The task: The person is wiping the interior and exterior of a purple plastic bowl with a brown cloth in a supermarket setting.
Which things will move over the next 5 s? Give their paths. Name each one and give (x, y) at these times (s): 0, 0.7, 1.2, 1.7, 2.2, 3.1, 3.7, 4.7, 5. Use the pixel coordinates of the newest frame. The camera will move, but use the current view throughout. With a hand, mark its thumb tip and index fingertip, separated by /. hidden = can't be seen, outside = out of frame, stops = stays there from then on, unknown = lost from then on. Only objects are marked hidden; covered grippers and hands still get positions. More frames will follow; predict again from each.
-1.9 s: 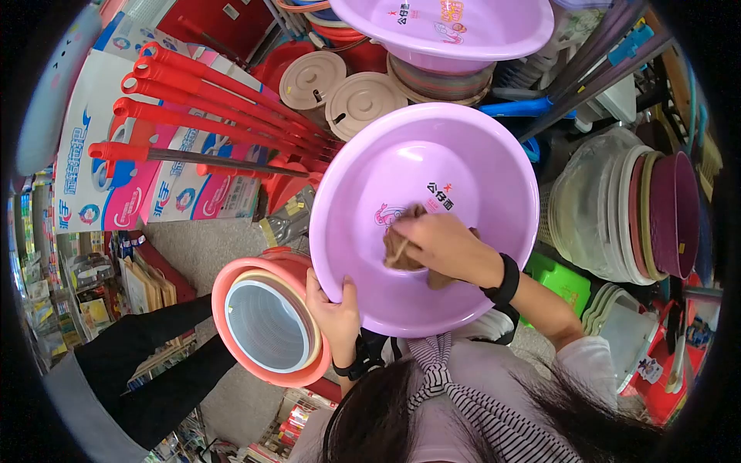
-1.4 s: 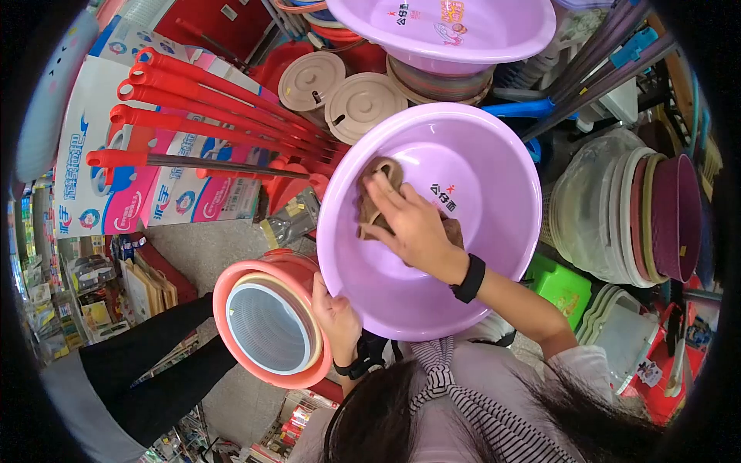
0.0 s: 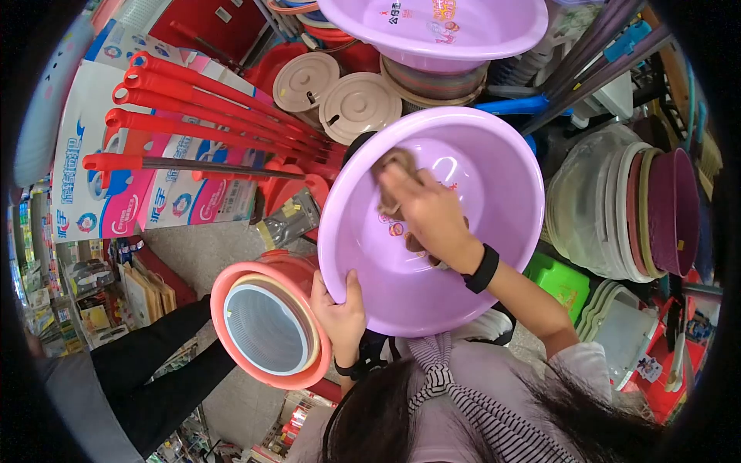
purple plastic basin: (431, 221) (429, 222) (429, 226) (434, 227) (444, 223) (446, 223) (456, 230) (451, 227) (451, 225)
brown cloth: (403, 191) (433, 182) (460, 255) (399, 245) (400, 198) (389, 234) (408, 236) (406, 217) (401, 211)
left hand: (352, 269)/(345, 274) (347, 272)/(340, 271) (346, 271)/(340, 273) (347, 269)/(343, 273) (333, 283)/(352, 269) (340, 281)/(357, 280) (346, 287)/(361, 282) (345, 276)/(361, 271) (348, 274)/(363, 269)
right hand: (406, 209)/(388, 177) (435, 189)/(420, 157) (455, 266)/(455, 262) (392, 255)/(376, 238) (412, 206)/(413, 158) (407, 237)/(385, 201) (411, 242)/(389, 213) (420, 236)/(395, 201) (427, 220)/(412, 180)

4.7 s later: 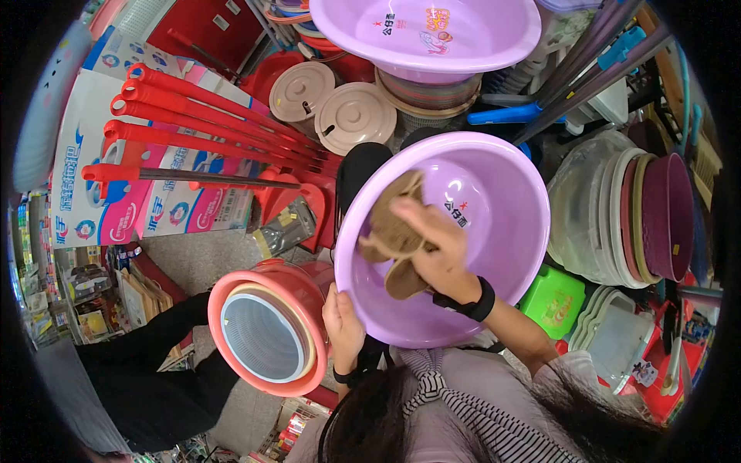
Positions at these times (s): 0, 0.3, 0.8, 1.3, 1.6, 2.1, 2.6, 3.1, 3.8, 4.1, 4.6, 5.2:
purple plastic basin: (442, 238) (442, 236) (445, 236) (444, 239) (448, 241) (439, 241) (431, 248) (439, 237) (440, 241) (433, 251) stops
brown cloth: (397, 229) (392, 224) (393, 230) (389, 240) (409, 226) (391, 241) (389, 255) (452, 191) (409, 213) (408, 248) (393, 240) (392, 242)
left hand: (338, 287)/(354, 282) (341, 285)/(356, 280) (347, 282)/(362, 281) (343, 287)/(358, 282) (346, 291)/(361, 287) (337, 290)/(352, 279) (338, 266)/(336, 260) (360, 293)/(361, 285) (371, 300)/(371, 299) (357, 287)/(347, 280) (344, 275)/(343, 280) (342, 281)/(342, 286)
right hand: (411, 247)/(385, 214) (418, 232)/(402, 193) (415, 234)/(402, 194) (403, 247)/(382, 212) (426, 207)/(427, 171) (406, 222)/(397, 191) (391, 260)/(367, 244) (466, 187)/(469, 149) (401, 227)/(383, 201) (394, 260)/(370, 251) (398, 242)/(380, 214) (399, 246)/(373, 225)

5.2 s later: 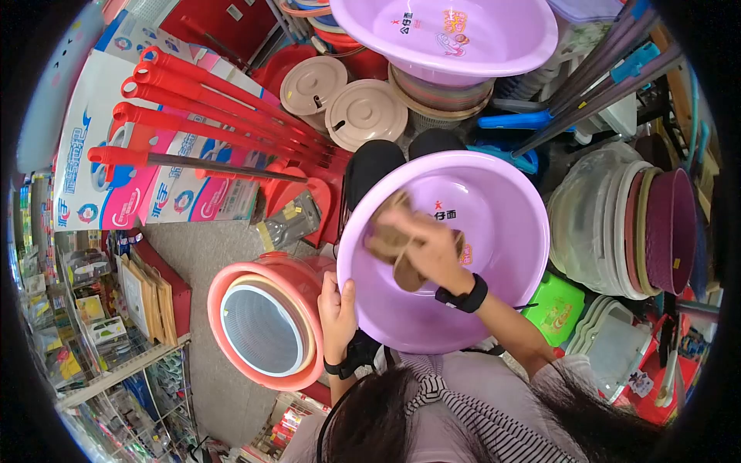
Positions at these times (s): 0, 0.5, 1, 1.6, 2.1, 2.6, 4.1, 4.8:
purple plastic basin: (443, 250) (440, 252) (442, 255) (443, 253) (437, 251) (434, 228) (448, 240) (447, 243)
brown cloth: (401, 241) (417, 229) (416, 233) (419, 233) (403, 251) (495, 200) (396, 265) (408, 227)
left hand: (349, 277)/(348, 282) (349, 281)/(347, 289) (355, 285)/(350, 292) (356, 288)/(352, 294) (340, 281)/(347, 283) (361, 309)/(370, 304) (360, 273)/(341, 241) (353, 275)/(329, 244)
right hand: (407, 245)/(383, 222) (421, 225)/(410, 194) (432, 215)/(426, 183) (432, 214)/(421, 187) (413, 251)/(387, 228) (514, 197)/(511, 154) (399, 276)/(373, 258) (415, 220)/(401, 189)

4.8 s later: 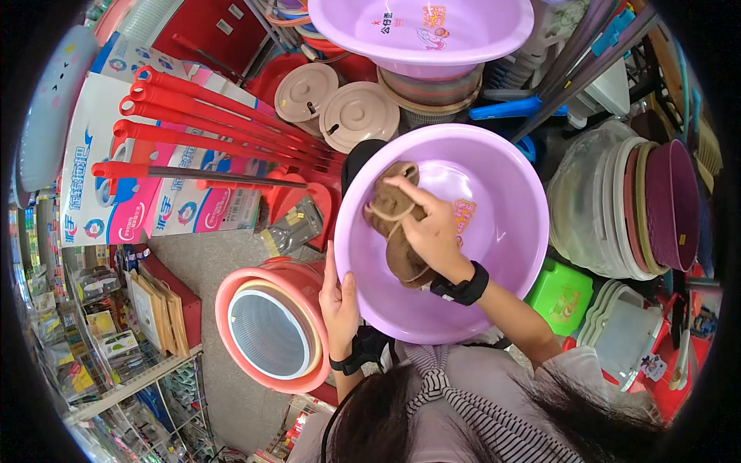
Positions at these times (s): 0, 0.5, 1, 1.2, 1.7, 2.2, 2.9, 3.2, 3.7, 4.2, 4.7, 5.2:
purple plastic basin: (441, 234) (446, 235) (436, 248) (441, 247) (439, 230) (447, 222) (448, 221) (451, 225) (448, 228) (450, 231) (454, 240) (454, 240)
brown cloth: (399, 220) (400, 232) (417, 279) (416, 278) (450, 195) (401, 203) (394, 241) (409, 221) (422, 223) (451, 219) (470, 240) (430, 243)
left hand: (349, 271)/(325, 242) (358, 277)/(332, 246) (330, 265)/(328, 247) (345, 259)/(348, 243) (349, 272)/(349, 256) (334, 259)/(343, 242) (349, 260)/(341, 232) (352, 271)/(341, 243) (349, 277)/(339, 249) (356, 285)/(340, 254) (359, 287)/(347, 259) (356, 283)/(344, 252)
right hand: (407, 213)/(390, 183) (396, 221)/(388, 194) (403, 294)/(383, 287) (406, 287)/(386, 280) (452, 200)/(455, 161) (402, 210)/(396, 178) (400, 243)/(375, 225) (401, 210)/(392, 191) (419, 206)/(407, 189) (448, 197)/(446, 192) (479, 197)/(479, 193) (402, 225)/(393, 219)

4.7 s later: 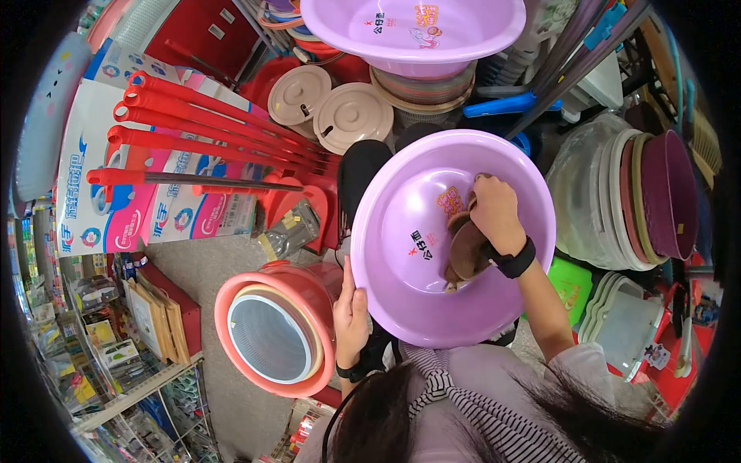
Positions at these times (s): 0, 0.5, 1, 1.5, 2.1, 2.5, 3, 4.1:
brown cloth: (469, 237) (429, 241) (423, 250) (382, 258) (395, 267) (402, 254) (426, 234) (470, 257)
left hand: (359, 288)/(346, 260) (356, 284)/(343, 254) (349, 267)/(340, 237) (350, 276)/(344, 252) (351, 279)/(347, 256) (353, 279)/(346, 252) (352, 283)/(346, 260) (343, 264)/(347, 243)
right hand: (477, 194)/(476, 190) (400, 224)/(391, 218) (402, 252)/(388, 248) (388, 270)/(362, 264) (399, 269)/(379, 260) (403, 247)/(383, 232) (429, 199)/(420, 178) (484, 228)/(482, 227)

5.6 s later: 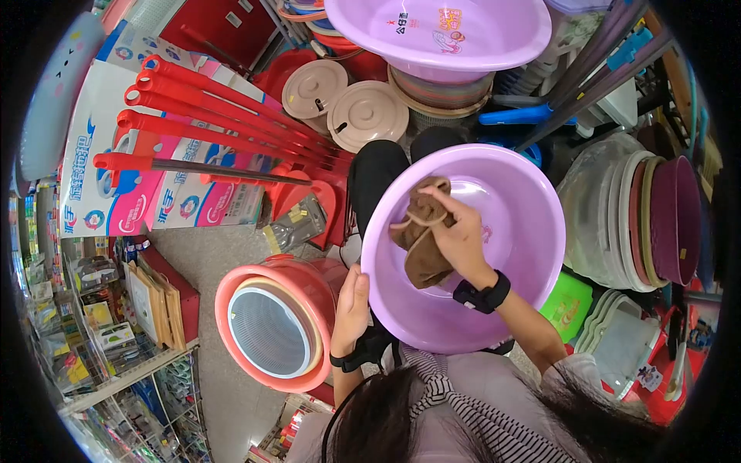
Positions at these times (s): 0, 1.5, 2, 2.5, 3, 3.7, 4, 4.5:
brown cloth: (425, 231) (436, 241) (418, 229) (422, 228) (419, 243) (421, 268) (423, 253) (459, 226)
left hand: (359, 273)/(374, 275) (357, 253)/(360, 258) (369, 285)/(371, 273) (365, 280)/(367, 280) (363, 277)/(365, 276) (368, 270)/(367, 270) (366, 273)/(367, 273) (369, 277)/(369, 277)
right hand: (423, 227)/(414, 199) (435, 254)/(412, 234) (417, 227)/(409, 201) (428, 215)/(413, 191) (422, 233)/(401, 213) (406, 255)/(400, 244) (410, 250)/(400, 237) (465, 196)/(461, 187)

